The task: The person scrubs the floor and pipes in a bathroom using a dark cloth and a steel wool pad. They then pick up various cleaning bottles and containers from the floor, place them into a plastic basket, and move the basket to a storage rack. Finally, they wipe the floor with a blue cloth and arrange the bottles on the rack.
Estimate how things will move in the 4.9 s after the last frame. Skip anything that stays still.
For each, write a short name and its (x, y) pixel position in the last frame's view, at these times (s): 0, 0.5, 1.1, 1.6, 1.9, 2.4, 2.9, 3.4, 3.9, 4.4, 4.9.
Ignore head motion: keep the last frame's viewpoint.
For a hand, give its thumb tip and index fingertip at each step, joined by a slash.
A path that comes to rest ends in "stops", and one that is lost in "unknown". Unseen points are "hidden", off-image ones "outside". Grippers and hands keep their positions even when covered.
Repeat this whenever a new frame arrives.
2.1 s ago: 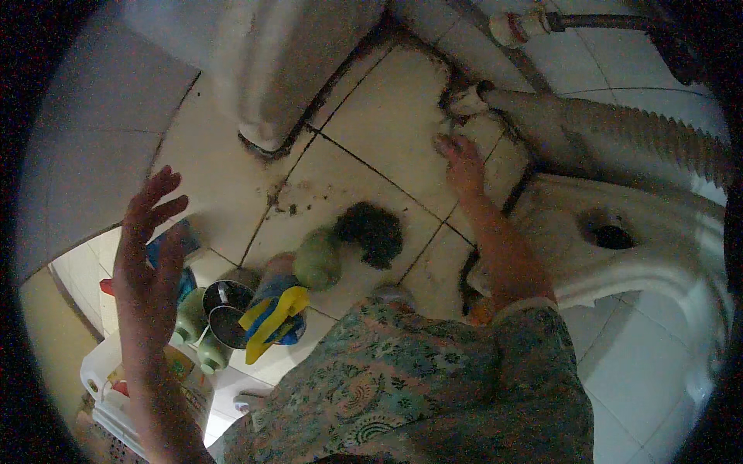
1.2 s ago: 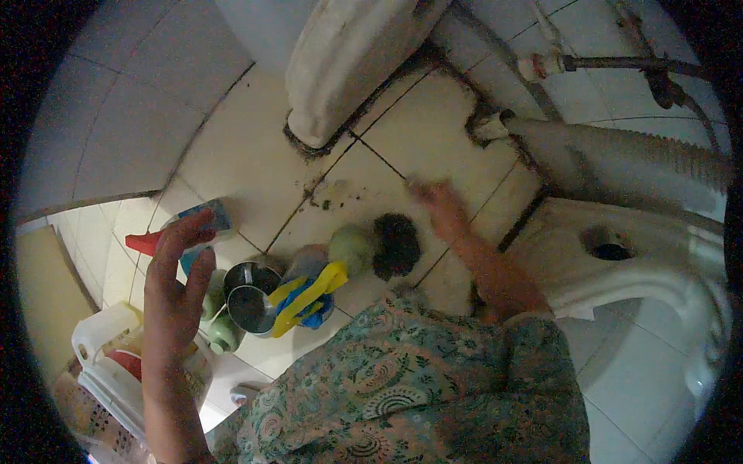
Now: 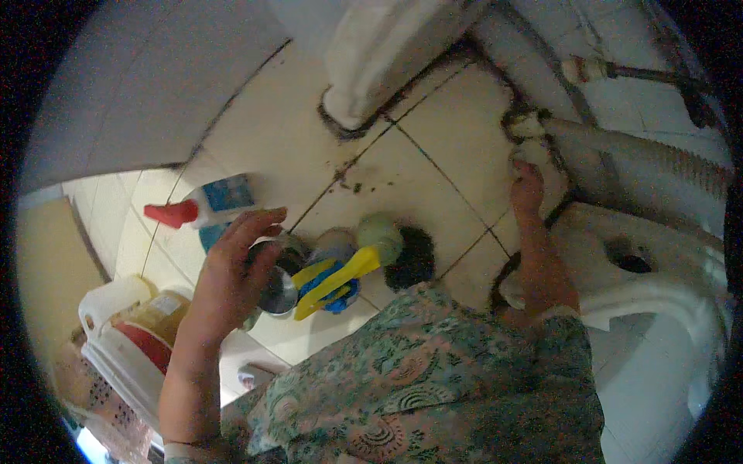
crumpled dirty white wipe: (520, 157) (470, 215) stops
metal pot with a steel mug inside: (280, 276) (280, 276) (275, 280) (285, 269) (275, 256) (283, 223) (302, 192) (310, 181) (443, 116) (483, 60) (480, 62)
left hand: (274, 249)/(281, 216) (331, 319)/(324, 253) (264, 290)/(254, 255) (265, 252)/(264, 238) (254, 242)/(252, 229) (256, 217)/(253, 205) (275, 189)/(261, 176) (287, 177)/(237, 126) (291, 169)/(258, 120) (269, 193)/(242, 153) (274, 227)/(268, 189)
right hand: (516, 182)/(513, 168) (416, 262)/(395, 208) (411, 267)/(375, 232) (388, 224)/(371, 203) (381, 224)/(371, 206) (349, 197)/(348, 180) (344, 156)/(338, 159) (361, 157)/(357, 153) (480, 133)/(459, 132) (509, 84)/(489, 85) (506, 85)/(494, 85)

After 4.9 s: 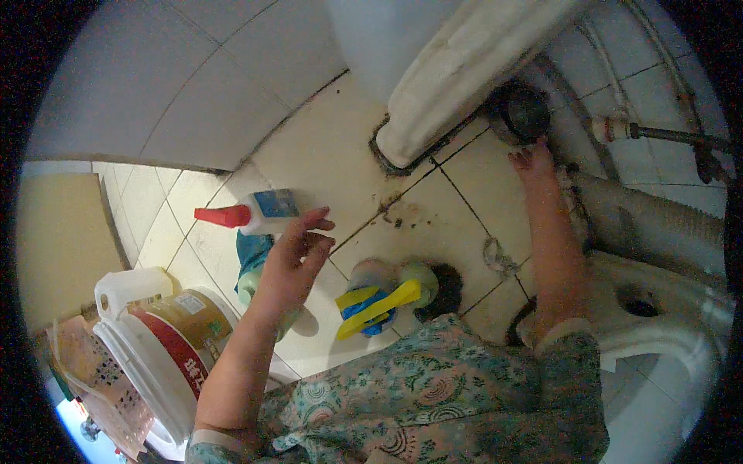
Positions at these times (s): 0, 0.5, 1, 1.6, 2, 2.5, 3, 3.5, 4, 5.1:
clear plastic pitcher stuffed with a blue and yellow bag: (369, 298) (369, 298) (371, 304) (322, 266) (306, 232) (426, 205) (535, 202) (576, 240) (577, 203) (580, 206)
left hand: (325, 248)/(323, 212) (362, 341)/(358, 274) (377, 331)/(360, 277) (334, 293)/(301, 247) (332, 246)/(276, 209) (382, 233)/(315, 171) (344, 249)/(304, 203) (336, 254)/(301, 208) (327, 257)/(297, 217) (311, 315)/(303, 277)
right hand: (539, 136)/(527, 134) (437, 315)/(425, 260) (421, 310)/(414, 262) (426, 288)/(422, 239) (365, 303)/(357, 267) (464, 215)/(461, 238) (558, 220)/(545, 241) (588, 264)/(577, 250) (599, 221)/(590, 219) (429, 306)/(445, 253)

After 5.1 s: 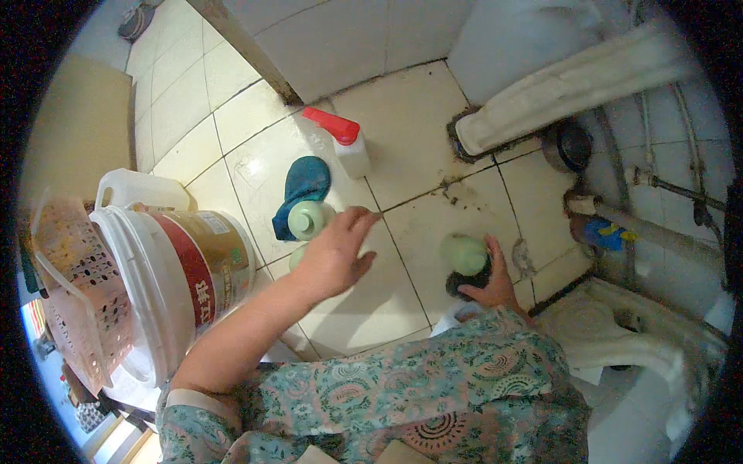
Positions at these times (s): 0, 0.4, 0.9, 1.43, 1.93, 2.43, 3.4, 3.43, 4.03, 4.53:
crumpled dirty white wipe: (522, 258) (522, 258) (522, 258) (516, 254) (505, 208) (488, 172) (462, 221) (450, 216) (476, 192) (549, 286)
pale green bottle: (464, 254) (460, 235) (468, 153) (393, 123) stops
left hand: (371, 258)/(378, 216) (447, 283)/(464, 215) (465, 161)/(467, 131) (385, 114)/(393, 90) (406, 231)/(419, 187) (390, 259)/(402, 224) (411, 269)/(427, 243) (413, 271)/(429, 245) (408, 277)/(423, 251) (403, 273)/(417, 250)
right hand: (463, 284)/(489, 239) (450, 258)/(469, 205) (471, 184)/(496, 117) (523, 266)/(525, 250) (501, 216)/(501, 210) (483, 190)/(484, 175) (464, 245)/(464, 231) (459, 240)/(458, 227) (479, 214)/(478, 207) (538, 291)/(541, 285)

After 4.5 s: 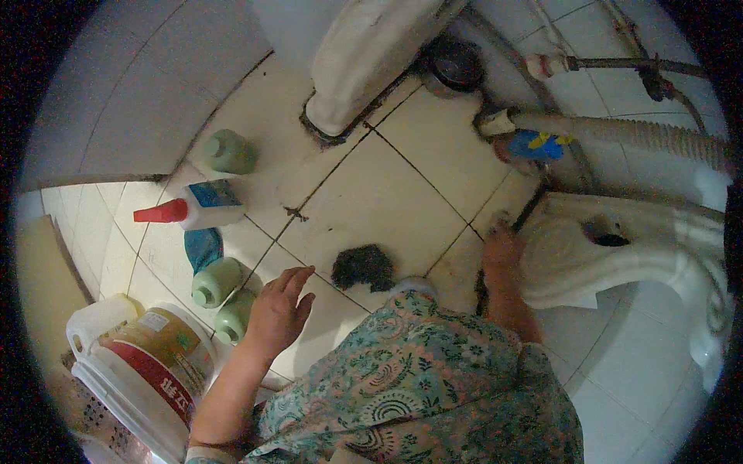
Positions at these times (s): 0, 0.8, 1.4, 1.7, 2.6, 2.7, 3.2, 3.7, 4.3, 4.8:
crumpled dirty white wipe: (500, 222) (329, 210) stops
dark teal cloth: (203, 248) (203, 248) (203, 248) (203, 248) (337, 232) (410, 207) (510, 190) (512, 192) (456, 253) (459, 295)
left hand: (309, 299)/(310, 271) (304, 325)/(307, 307) (325, 298)/(317, 276) (231, 307)/(231, 307) (344, 312)/(340, 270) (365, 307)/(364, 262) (327, 322)/(328, 291) (318, 312)/(320, 284) (320, 318)/(331, 290) (296, 326)/(303, 298)
right hand: (489, 231)/(490, 223) (348, 214)/(339, 205) (349, 218)/(343, 200) (368, 227)/(358, 215) (362, 218)/(318, 226) (434, 202)/(401, 200) (494, 197)/(507, 188) (504, 190)/(515, 179) (434, 285)/(453, 266) (433, 305)/(449, 294)

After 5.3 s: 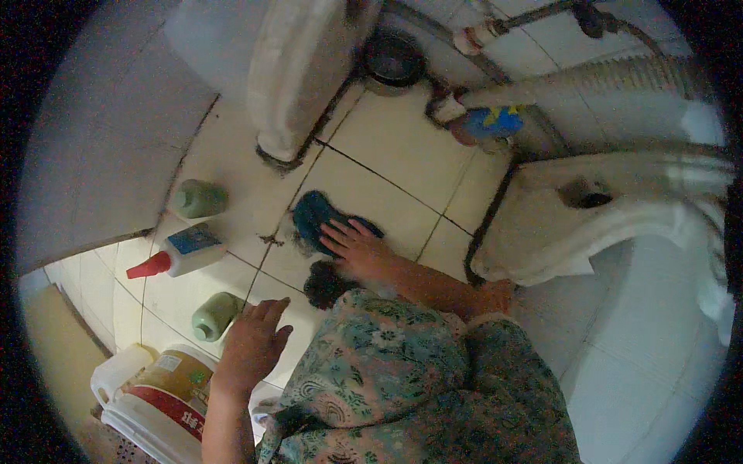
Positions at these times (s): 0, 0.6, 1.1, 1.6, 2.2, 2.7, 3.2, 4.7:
dark teal cloth: (326, 224) (342, 137) (291, 260) (282, 274) stops
white paint bucket with red and gold label: (160, 406) (160, 406) (160, 406) (160, 406) (197, 429) (203, 446) (188, 458) (192, 449)
peach plastic basket of toiletries: (120, 448) (120, 448) (120, 448) (120, 448) (132, 428) (145, 458) outside outside
translucent white jug with yellow residue: (121, 371) (121, 371) (121, 371) (121, 371) (121, 371) (121, 371) (121, 371) (83, 413)
left hand: (286, 331)/(286, 302) (294, 329)/(289, 301) (278, 366)/(274, 337) unknown
right hand: (341, 262)/(328, 236) (327, 167)/(332, 141) (323, 281)/(303, 266) (253, 340)/(234, 326) (210, 395)/(176, 379) (205, 420)/(174, 409) (199, 447)/(159, 434) (179, 354)/(161, 331)

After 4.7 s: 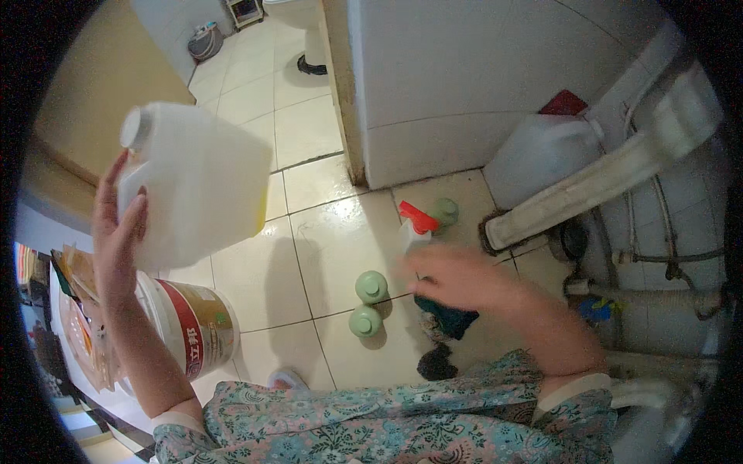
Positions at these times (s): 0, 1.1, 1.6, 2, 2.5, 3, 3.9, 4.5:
pale green bottle: (443, 213) (436, 215) (408, 224) (405, 227) (405, 227) (405, 227) hidden hidden
translucent white jug with yellow residue: (195, 186) (250, 241) (245, 232) (259, 212) (293, 228) (294, 224) (156, 289) (156, 289)
red sachet: (562, 104) (562, 104) (562, 104) (562, 104) (555, 106) (534, 89) (220, 161) (52, 303)
white cleaner bottle with red nozzle: (417, 229) (417, 229) (391, 246) (382, 258) stops
left hand: (139, 194)/(126, 153) (223, 234)/(219, 204) (212, 229)/(209, 202) (210, 212)/(208, 181) (254, 239)/(253, 209) (254, 235)/(259, 203) (176, 172)/(206, 159) unknown
right hand: (415, 283)/(406, 257) (435, 235)/(448, 195) (403, 244)/(410, 207) (446, 203)/(446, 188) (562, 85)/(552, 93) (505, 76)/(519, 84) (263, 170)/(250, 165) (238, 211)/(229, 211)

